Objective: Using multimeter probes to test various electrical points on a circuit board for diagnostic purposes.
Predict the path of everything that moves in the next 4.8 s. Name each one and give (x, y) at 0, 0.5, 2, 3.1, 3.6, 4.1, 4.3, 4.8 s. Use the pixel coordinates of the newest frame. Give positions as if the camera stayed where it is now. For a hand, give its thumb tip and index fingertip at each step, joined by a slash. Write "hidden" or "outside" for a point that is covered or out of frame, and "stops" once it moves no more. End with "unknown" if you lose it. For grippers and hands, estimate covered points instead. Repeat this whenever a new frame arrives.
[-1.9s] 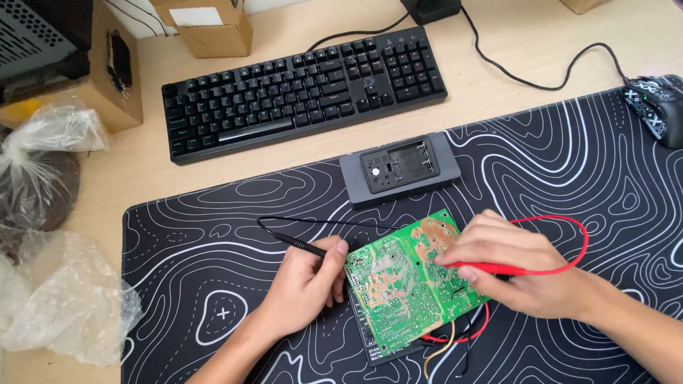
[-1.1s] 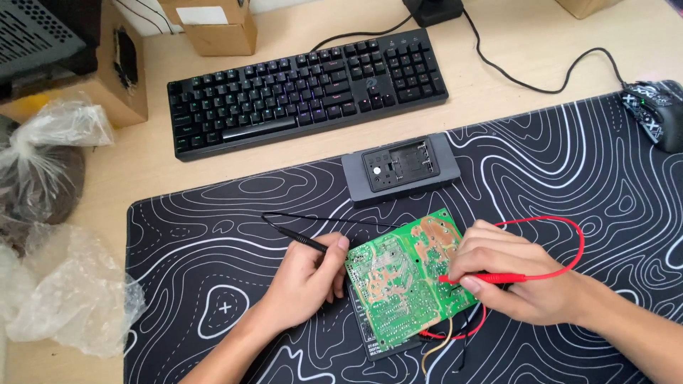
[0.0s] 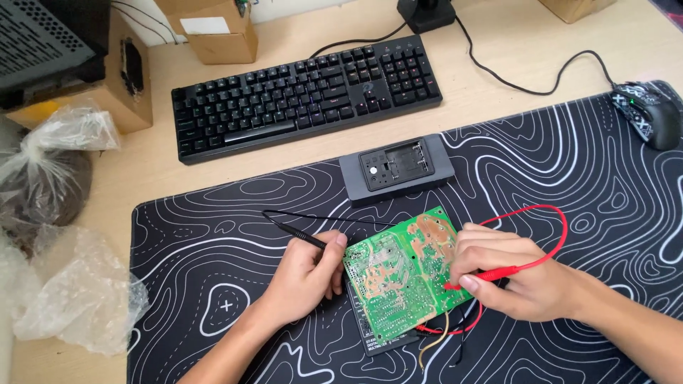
red multimeter probe: (487, 276) (489, 264) (490, 274) (487, 298) (489, 246) (492, 231) (493, 232) (490, 237)
right hand: (461, 280)/(454, 288) (467, 271)/(455, 282) (465, 272)/(458, 269) (463, 295)/(453, 292) (467, 249)/(455, 260) (472, 232)/(463, 245) (472, 233)/(464, 250) (470, 239)/(461, 254)

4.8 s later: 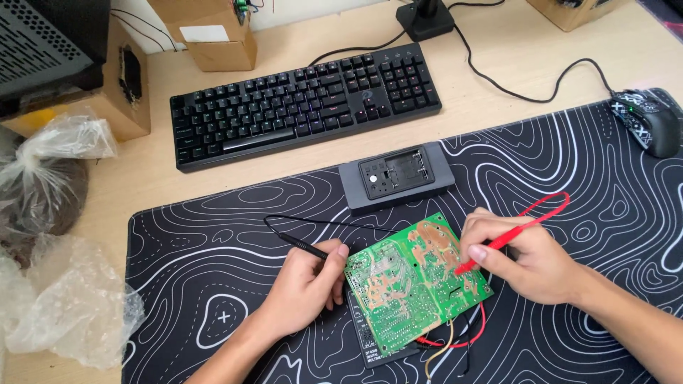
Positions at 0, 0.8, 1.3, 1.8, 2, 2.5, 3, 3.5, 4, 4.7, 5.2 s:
red multimeter probe: (492, 247) (490, 243) (482, 236) (481, 226) (481, 223) (487, 223) (491, 221) (495, 229) (498, 234) (501, 228) (505, 234)
right hand: (472, 249)/(463, 264) (471, 243)/(459, 256) (465, 240)/(449, 243) (465, 229)/(451, 230) (465, 226)/(450, 224) (471, 225)/(459, 222) (474, 220)/(466, 220) (478, 229)/(467, 230) (479, 233)/(467, 238) (481, 226)/(469, 231) (484, 231)/(475, 243)

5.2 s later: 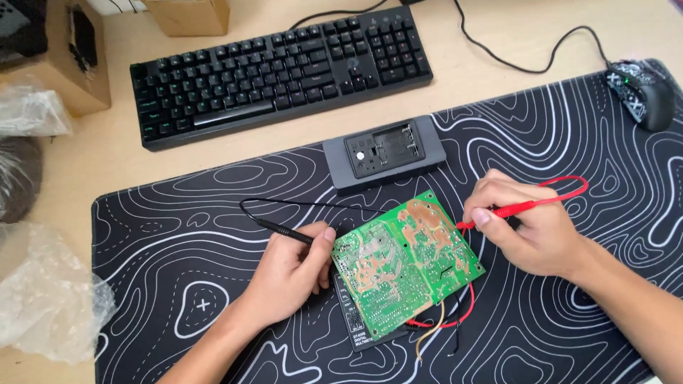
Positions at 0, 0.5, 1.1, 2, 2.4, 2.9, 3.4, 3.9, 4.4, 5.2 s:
red multimeter probe: (498, 213) (496, 218) (491, 223) (487, 241) (482, 249) (475, 256) (463, 258) (441, 304) (410, 318) (427, 236)
black multimeter probe: (289, 233) (288, 233) (286, 233) (286, 233) (286, 234) (287, 235) (287, 237) (286, 241) (288, 240) (300, 210)
left hand: (332, 231)/(323, 271) (331, 231)/(324, 270) (330, 231)/(324, 271) (330, 231)/(323, 274) (329, 231)/(323, 273) (330, 231)/(324, 275) (330, 233)/(325, 272) (329, 235)/(324, 277) (329, 234)/(323, 273) (340, 210)/(331, 244)
right hand: (478, 211)/(467, 222) (472, 216)/(462, 227) (470, 220)/(456, 228) (463, 240)/(450, 250) (458, 250)/(444, 257) (450, 256)/(438, 263) (438, 260)/(425, 256) (421, 315)/(413, 288) (413, 334)/(384, 308) (424, 249)/(395, 252)

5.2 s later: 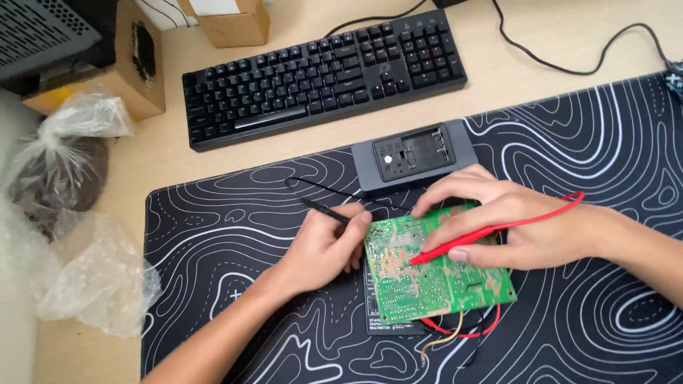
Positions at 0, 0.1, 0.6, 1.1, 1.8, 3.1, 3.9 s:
red multimeter probe: (455, 244) (454, 241) (458, 239) (460, 239) (463, 250) (474, 237) (483, 232)
black multimeter probe: (329, 212) (341, 199) (341, 211) (341, 203) (340, 210) stops
green circuit board: (438, 265) (444, 262) (445, 271) (446, 270) (449, 274) stops
left hand: (368, 214)/(357, 246) (380, 207)/(367, 238) (381, 212)/(365, 242) (382, 209)/(367, 242) (379, 215)/(367, 249) stops
right hand: (451, 256)/(421, 258) (451, 253)/(426, 249) (454, 250)/(428, 240) (453, 246)/(424, 241) (455, 252)/(427, 252) (446, 250)/(432, 241) (455, 241)/(443, 236)

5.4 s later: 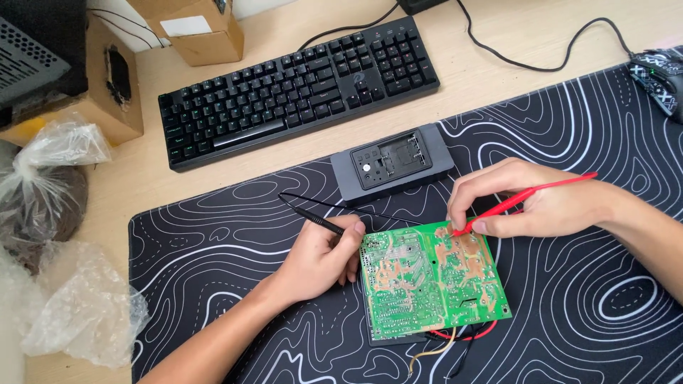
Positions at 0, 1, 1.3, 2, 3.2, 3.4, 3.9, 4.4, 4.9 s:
red multimeter probe: (496, 210) (511, 204) (506, 217) (502, 224) (490, 237) (470, 228) (459, 231) (453, 238) (441, 237)
green circuit board: (432, 278) (432, 264) (430, 265) (428, 271) stops
black digital multimeter: (374, 336) (389, 327) (383, 335) stops
right hand: (468, 229)/(461, 236) (479, 224)/(473, 237) (479, 241)/(467, 250) (477, 252)/(463, 258) (464, 267)/(452, 268) (460, 263)/(453, 258) (452, 256)/(434, 243) (447, 255)/(424, 249) (438, 254)/(417, 244)

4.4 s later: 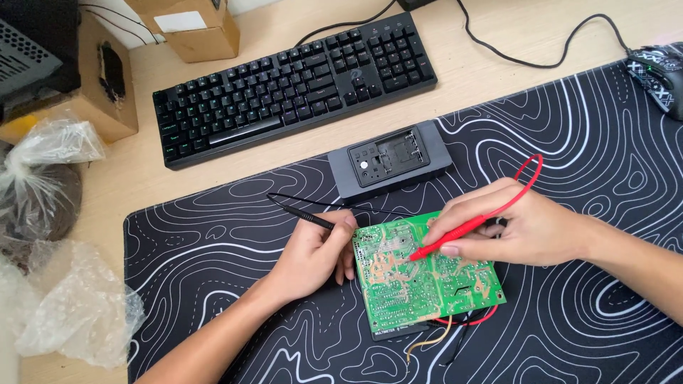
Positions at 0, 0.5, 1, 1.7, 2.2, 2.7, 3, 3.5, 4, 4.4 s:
red multimeter probe: (450, 236) (438, 235) (437, 219) (460, 200) (475, 189) (484, 188) (489, 192) (497, 213) (507, 225) (512, 225)
right hand: (444, 253)/(422, 247) (435, 252)/(415, 242) (429, 236)/(410, 226) (444, 210)/(434, 214) (458, 195)/(449, 201) (463, 193)/(460, 201) (468, 198)/(463, 206) (474, 216)/(468, 220) (484, 221)/(480, 225) (489, 219)/(488, 226)

